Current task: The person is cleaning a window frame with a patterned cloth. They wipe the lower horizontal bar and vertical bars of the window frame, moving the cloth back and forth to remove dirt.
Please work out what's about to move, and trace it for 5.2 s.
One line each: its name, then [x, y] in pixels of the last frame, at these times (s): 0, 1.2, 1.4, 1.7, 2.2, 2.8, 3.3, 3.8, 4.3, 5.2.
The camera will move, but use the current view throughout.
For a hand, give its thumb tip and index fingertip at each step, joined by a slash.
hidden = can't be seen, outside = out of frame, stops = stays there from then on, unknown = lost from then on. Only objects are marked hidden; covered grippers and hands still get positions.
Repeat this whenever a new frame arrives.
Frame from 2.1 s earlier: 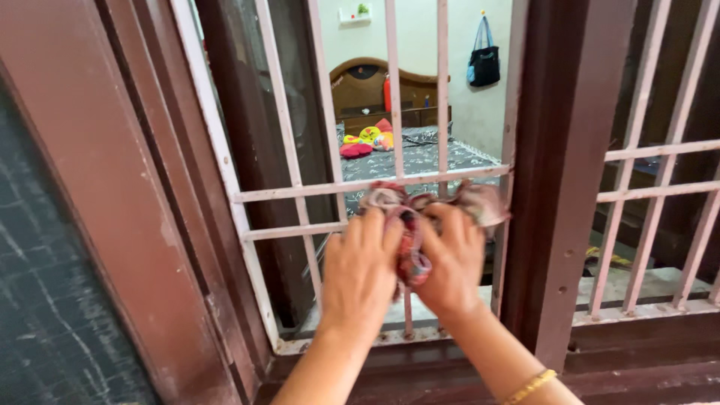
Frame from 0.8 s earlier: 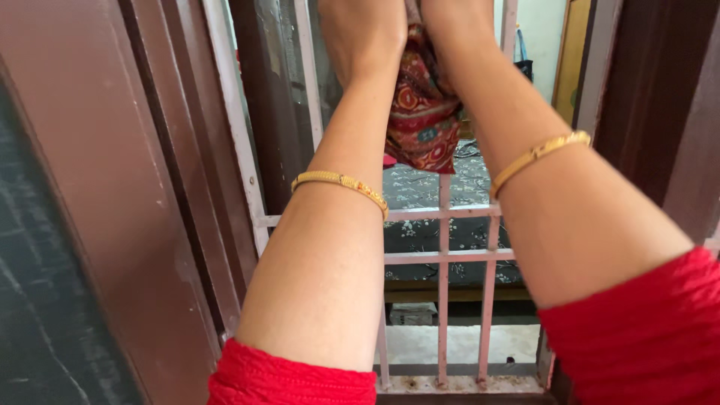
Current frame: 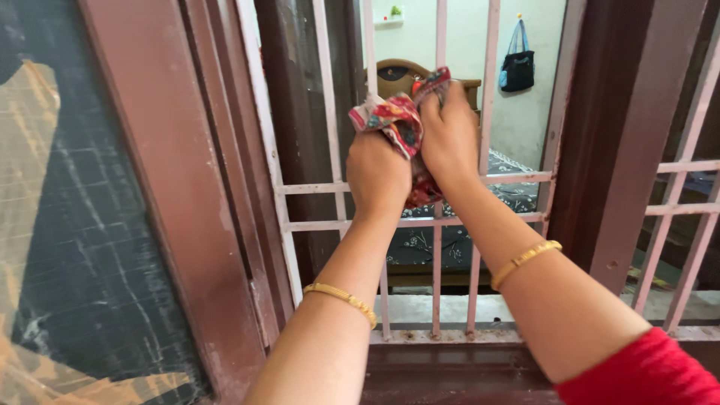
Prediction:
red patterned cloth: [405, 133] [398, 103] [393, 108] [383, 100] [359, 117] [361, 172] [396, 127] [425, 90] [403, 95] [470, 54]
left hand: [396, 116]/[386, 123] outside/[355, 4] outside/[354, 7] [366, 15]/[354, 34] [358, 105]/[353, 114] [363, 158]/[328, 155] unknown

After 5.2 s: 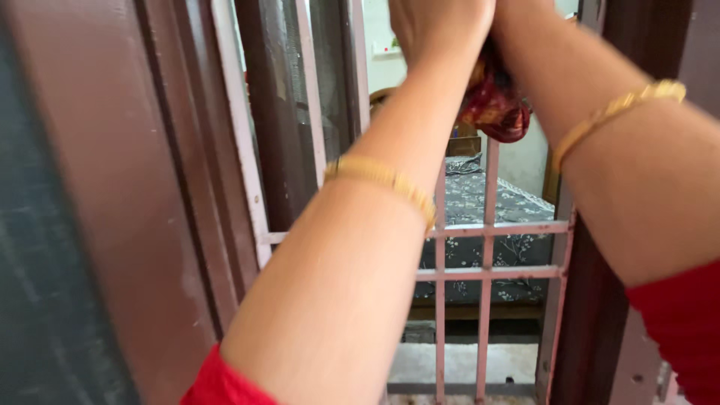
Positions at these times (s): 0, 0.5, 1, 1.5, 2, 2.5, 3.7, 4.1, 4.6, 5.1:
red patterned cloth: [475, 78] [513, 56] [476, 132] [456, 113] [458, 162] [482, 326] [463, 329] [471, 381] [463, 302] [463, 359]

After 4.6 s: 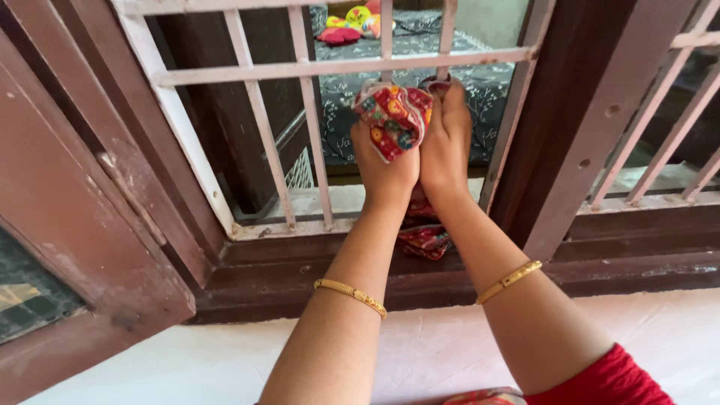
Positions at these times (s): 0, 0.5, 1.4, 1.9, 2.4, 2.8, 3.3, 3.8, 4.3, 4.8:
red patterned cloth: [405, 135] [401, 191] [348, 144] [348, 188] [356, 177] [345, 166] [341, 210] [298, 166] [287, 186] [281, 264]
left hand: [415, 113]/[407, 103] [414, 180]/[411, 171] [333, 95]/[324, 89] [346, 169]/[345, 164] [337, 134]/[332, 142] [330, 129]/[333, 132] [343, 189]/[333, 193] [254, 102]/[268, 109] [289, 168]/[294, 170] [261, 238]/[250, 214]
right hand: [434, 92]/[429, 91] [424, 160]/[429, 156] [380, 86]/[381, 87] [385, 149]/[383, 150] [392, 129]/[404, 105] [381, 129]/[382, 130] [374, 196]/[386, 175] [320, 117]/[324, 92] [300, 174]/[314, 167] [325, 246]/[329, 235]

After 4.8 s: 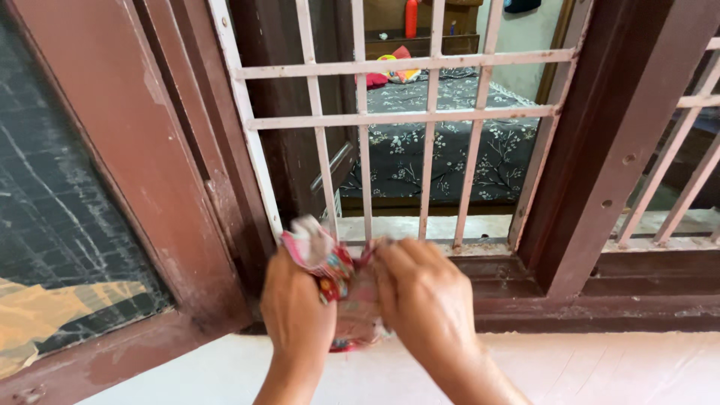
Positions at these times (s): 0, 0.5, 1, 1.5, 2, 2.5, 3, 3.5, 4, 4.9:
red patterned cloth: [343, 279] [355, 274] [357, 275] [355, 278] [324, 265] [334, 283] [421, 300] [420, 297] [439, 304] [460, 299]
left hand: [327, 256]/[319, 235] [343, 260]/[330, 242] [336, 275]/[321, 248] [340, 277]/[323, 251] [304, 268]/[307, 253] [323, 268]/[326, 250] [417, 266]/[419, 263] [414, 264]/[415, 249] [438, 281]/[436, 276] [468, 255]/[465, 249]
right hand: [382, 265]/[384, 256] [367, 288]/[389, 260] [367, 288]/[391, 266] [369, 290]/[384, 271] [333, 267]/[340, 246] [347, 278]/[350, 260] [435, 287]/[444, 260] [442, 286]/[446, 267] [458, 304]/[471, 268] [475, 269]/[468, 232]

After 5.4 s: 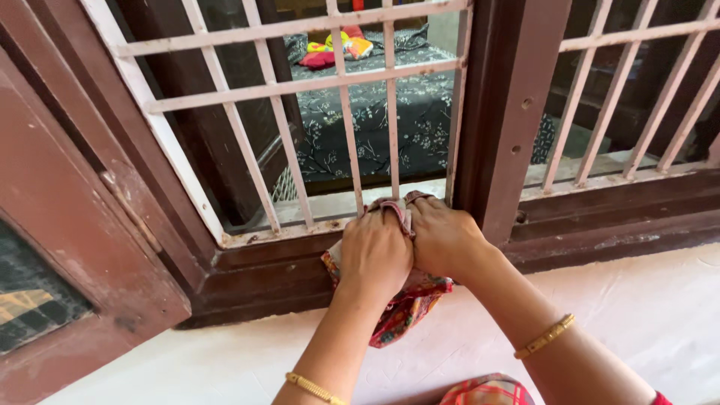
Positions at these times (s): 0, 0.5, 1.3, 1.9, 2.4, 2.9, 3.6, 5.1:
red patterned cloth: [396, 264] [398, 268] [405, 261] [404, 253] [360, 277] [363, 277] [366, 284] [332, 287]
left hand: [397, 231]/[395, 224] [396, 230]/[395, 223] [407, 228]/[398, 214] [402, 219]/[395, 214] [351, 257]/[324, 244] [345, 242]/[341, 238] [360, 247]/[354, 233] [315, 251]/[305, 226]
right hand: [410, 243]/[410, 210] [416, 240]/[417, 213] [428, 246]/[429, 222] [415, 232]/[417, 204] [369, 265]/[388, 233] [369, 252]/[376, 227] [376, 260]/[384, 235] [342, 256]/[345, 231]

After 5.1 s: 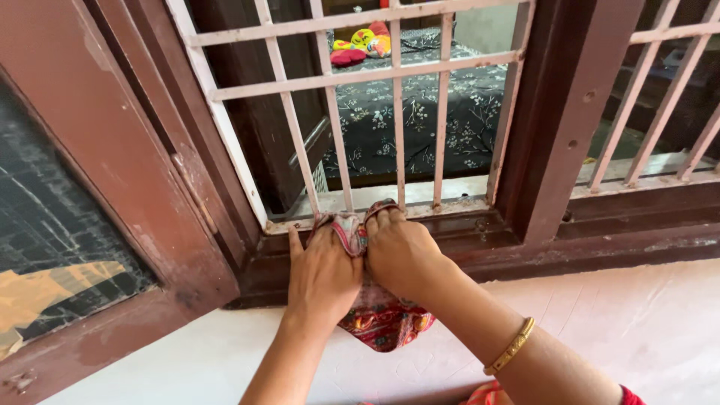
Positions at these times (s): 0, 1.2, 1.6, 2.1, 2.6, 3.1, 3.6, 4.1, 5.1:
red patterned cloth: [369, 279] [332, 284] [335, 279] [336, 288] [343, 292] [371, 283] [366, 286] [600, 220] [606, 238]
left hand: [354, 243]/[345, 217] [326, 246]/[290, 231] [317, 232]/[300, 217] [311, 250]/[297, 234] [324, 266]/[302, 255] [358, 248]/[351, 240] [358, 253]/[346, 241] [600, 233]/[608, 199] [593, 208]/[571, 206]
right hand: [378, 249]/[381, 224] [337, 263]/[340, 238] [328, 255]/[327, 232] [324, 266]/[324, 236] [348, 278]/[346, 249] [372, 264]/[369, 221] [362, 272]/[366, 227] [591, 208]/[632, 173] [598, 218]/[600, 195]

